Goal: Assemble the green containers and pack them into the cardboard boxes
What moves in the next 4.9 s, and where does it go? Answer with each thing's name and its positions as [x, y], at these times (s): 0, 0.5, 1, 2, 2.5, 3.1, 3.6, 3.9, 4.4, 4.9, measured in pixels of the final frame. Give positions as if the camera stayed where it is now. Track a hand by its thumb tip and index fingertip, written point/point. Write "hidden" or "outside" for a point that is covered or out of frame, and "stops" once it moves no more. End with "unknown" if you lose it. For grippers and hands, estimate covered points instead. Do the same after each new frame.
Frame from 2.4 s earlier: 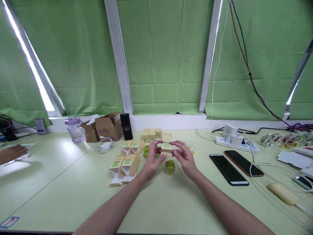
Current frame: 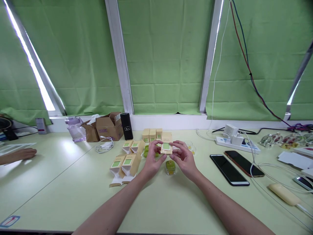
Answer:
small cardboard box with green label: [167, 148] [167, 148] [167, 148] [167, 148] [167, 148] [166, 147] [168, 138] [164, 140] [159, 143] [160, 148]
left hand: [167, 155]/[163, 144] [167, 154]/[162, 144] [167, 153]/[163, 144] [167, 153]/[162, 145] [166, 153]/[162, 145] [166, 152]/[162, 143] [166, 152]/[165, 142] [163, 149]/[160, 140] [160, 146]/[154, 142] [160, 151]/[156, 144]
right hand: [170, 155]/[170, 145] [171, 154]/[170, 145] [171, 154]/[170, 146] [171, 153]/[170, 146] [171, 153]/[170, 146] [170, 154]/[170, 144] [170, 155]/[167, 145] [168, 159]/[164, 148] [168, 164]/[160, 157] [174, 170]/[172, 162]

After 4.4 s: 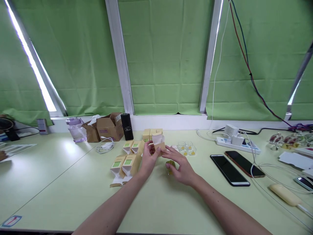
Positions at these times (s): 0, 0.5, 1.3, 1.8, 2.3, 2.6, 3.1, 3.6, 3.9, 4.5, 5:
small cardboard box with green label: [159, 144] [161, 148] [167, 161] [168, 162] [168, 162] [168, 162] [168, 162] [169, 164] stops
clear container with green lid: [170, 167] [172, 165] [177, 159] [178, 159] [178, 159] [178, 159] [178, 154] [172, 147] [173, 147] [171, 151] [169, 156]
left hand: [160, 147]/[154, 142] [161, 151]/[156, 144] [163, 155]/[160, 151] [163, 151]/[164, 149] [159, 157]/[163, 147] stops
right hand: [168, 164]/[160, 157] [175, 170]/[172, 163] [179, 164]/[178, 159] [179, 164]/[178, 159] [179, 164]/[177, 159] [180, 164]/[178, 159] [180, 158]/[178, 154] [174, 151]/[173, 141] [174, 152]/[172, 142] [173, 154]/[170, 146] [172, 160]/[170, 152]

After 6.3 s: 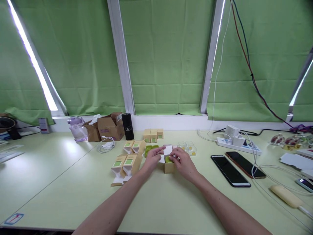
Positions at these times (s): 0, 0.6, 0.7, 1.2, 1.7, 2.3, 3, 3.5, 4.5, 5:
left hand: [161, 159]/[167, 148] [161, 159]/[167, 148] [161, 159]/[167, 148] [161, 157]/[166, 149] [163, 156]/[167, 149] [167, 156]/[166, 149] stops
right hand: [171, 157]/[170, 159] [173, 156]/[170, 158] [175, 155]/[171, 156] [179, 153]/[175, 151] [179, 154]/[176, 150] [179, 156]/[176, 148] [178, 156]/[176, 148] [175, 156]/[174, 149] [172, 158]/[173, 150] [171, 158]/[173, 150]

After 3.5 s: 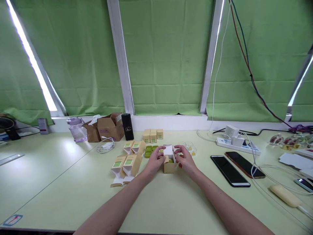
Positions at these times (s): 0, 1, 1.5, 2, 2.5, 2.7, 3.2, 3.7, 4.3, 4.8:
left hand: [168, 158]/[166, 149] [167, 158]/[166, 149] [168, 157]/[163, 148] [168, 157]/[165, 153] [168, 158]/[166, 156] [168, 158]/[166, 156] [166, 158]/[166, 156] [165, 154]/[166, 154] stops
right hand: [175, 157]/[174, 149] [172, 158]/[173, 150] [171, 158]/[173, 150] [171, 158]/[172, 150] [172, 159]/[172, 150] [173, 159]/[172, 150] [174, 157]/[173, 154] [173, 161]/[173, 161] [174, 162]/[174, 163] [174, 162]/[174, 164]

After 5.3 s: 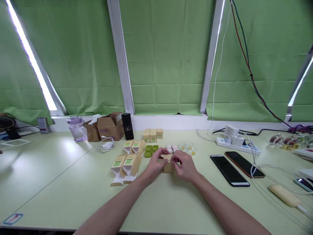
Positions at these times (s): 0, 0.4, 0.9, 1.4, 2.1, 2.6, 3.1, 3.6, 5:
small cardboard box with green label: [168, 164] [169, 164] [167, 164] [169, 163] [170, 163] [170, 160] [163, 136] [163, 140] [160, 137]
left hand: [167, 161]/[168, 154] [167, 157]/[167, 153] [165, 154]/[165, 151] [162, 152]/[163, 151] [163, 154]/[164, 151] [170, 166]/[175, 154] [164, 140]/[167, 131] [161, 140]/[165, 134] [167, 141]/[165, 137]
right hand: [175, 163]/[174, 164] [177, 163]/[173, 157] [174, 165]/[171, 157] [178, 160]/[174, 158] [181, 158]/[175, 154] [178, 165]/[178, 165] stops

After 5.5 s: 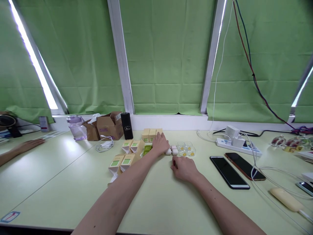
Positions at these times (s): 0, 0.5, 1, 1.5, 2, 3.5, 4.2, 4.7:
green lid: [154, 154] [154, 154] [154, 154] [156, 155] [159, 157] [167, 154] stops
small gold ring: hidden [152, 142] hidden hidden hidden [160, 152] stops
left hand: [167, 141]/[164, 134] [151, 143]/[155, 142] [151, 156]/[152, 157] [154, 158]/[154, 162] [152, 159]/[155, 164] [163, 159]/[165, 150] [163, 150]/[162, 148] [161, 148]/[161, 156]
right hand: [175, 166]/[175, 166] [174, 166]/[175, 166] [174, 167]/[175, 166] [172, 167]/[173, 166] [172, 166]/[170, 161] [170, 159]/[168, 148] [170, 158]/[168, 147] [169, 159]/[166, 149]

